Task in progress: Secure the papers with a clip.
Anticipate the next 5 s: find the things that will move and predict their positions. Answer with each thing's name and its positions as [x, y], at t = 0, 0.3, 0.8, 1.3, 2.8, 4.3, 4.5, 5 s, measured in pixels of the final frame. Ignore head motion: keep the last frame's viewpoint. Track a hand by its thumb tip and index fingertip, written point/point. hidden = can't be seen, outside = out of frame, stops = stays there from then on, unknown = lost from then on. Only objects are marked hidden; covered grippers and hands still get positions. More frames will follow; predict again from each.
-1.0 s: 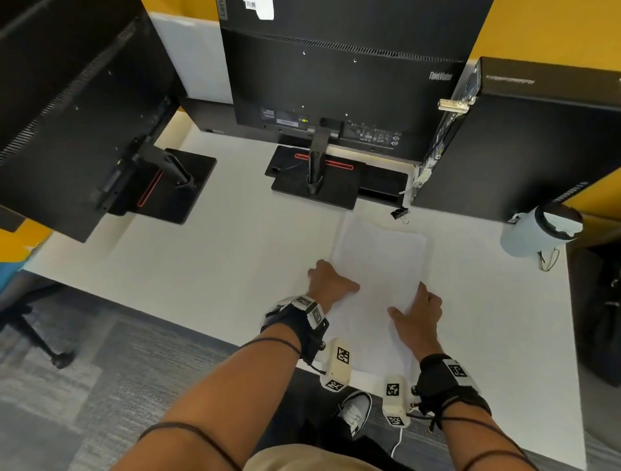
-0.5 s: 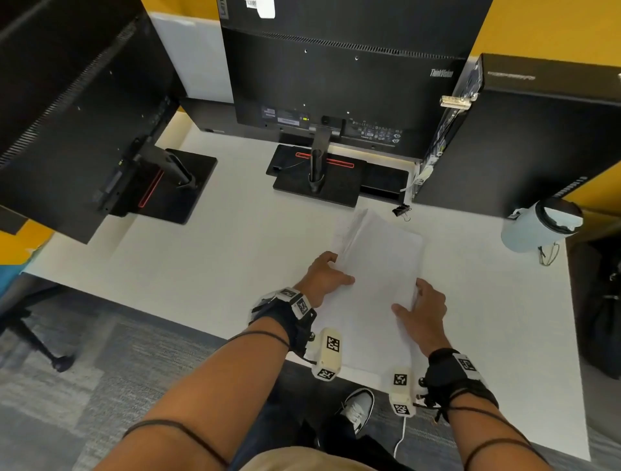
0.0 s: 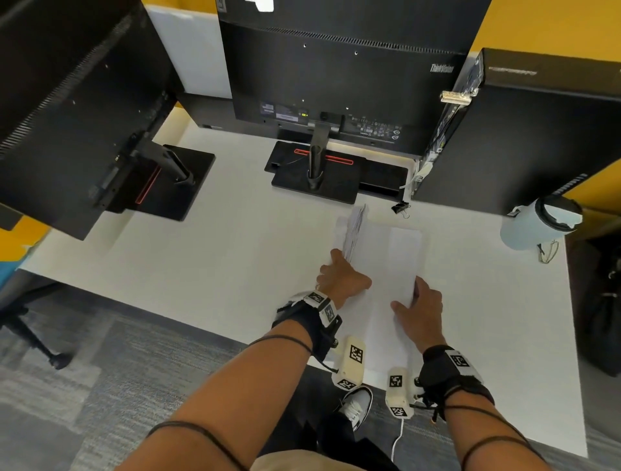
stack of white papers: [376, 293] [373, 286] [385, 212] [378, 229] [342, 268] [294, 262] [291, 276] [279, 270]
left hand: [368, 285]/[343, 261] [357, 282]/[348, 268] [353, 235]/[347, 211] [346, 213]/[344, 188] [328, 206]/[322, 205] [304, 207]/[292, 212] [303, 217]/[285, 224] [289, 216]/[275, 223]
right hand: [390, 304]/[406, 285] [388, 303]/[406, 282] [422, 226]/[437, 209] [421, 217]/[448, 199] [398, 212]/[387, 221] [413, 221]/[408, 227] [408, 201]/[404, 215] [400, 203]/[400, 204]

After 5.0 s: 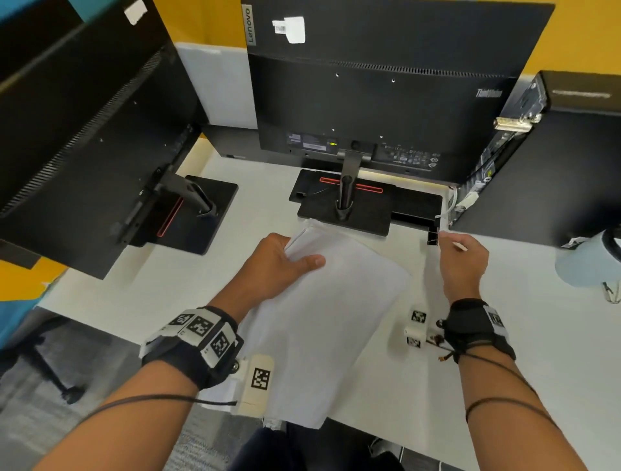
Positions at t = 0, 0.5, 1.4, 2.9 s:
stack of white papers: [315, 319] [355, 329] [397, 332] [413, 333]
black binder clip: [434, 238] [429, 233] [474, 263] [416, 261]
left hand: [326, 257]/[309, 264] [373, 259]/[345, 252] [408, 268]/[392, 262] [372, 335]/[362, 329]
right hand: [441, 235]/[441, 236] [444, 237]/[455, 213] [493, 256]/[525, 252] [451, 348]/[453, 337]

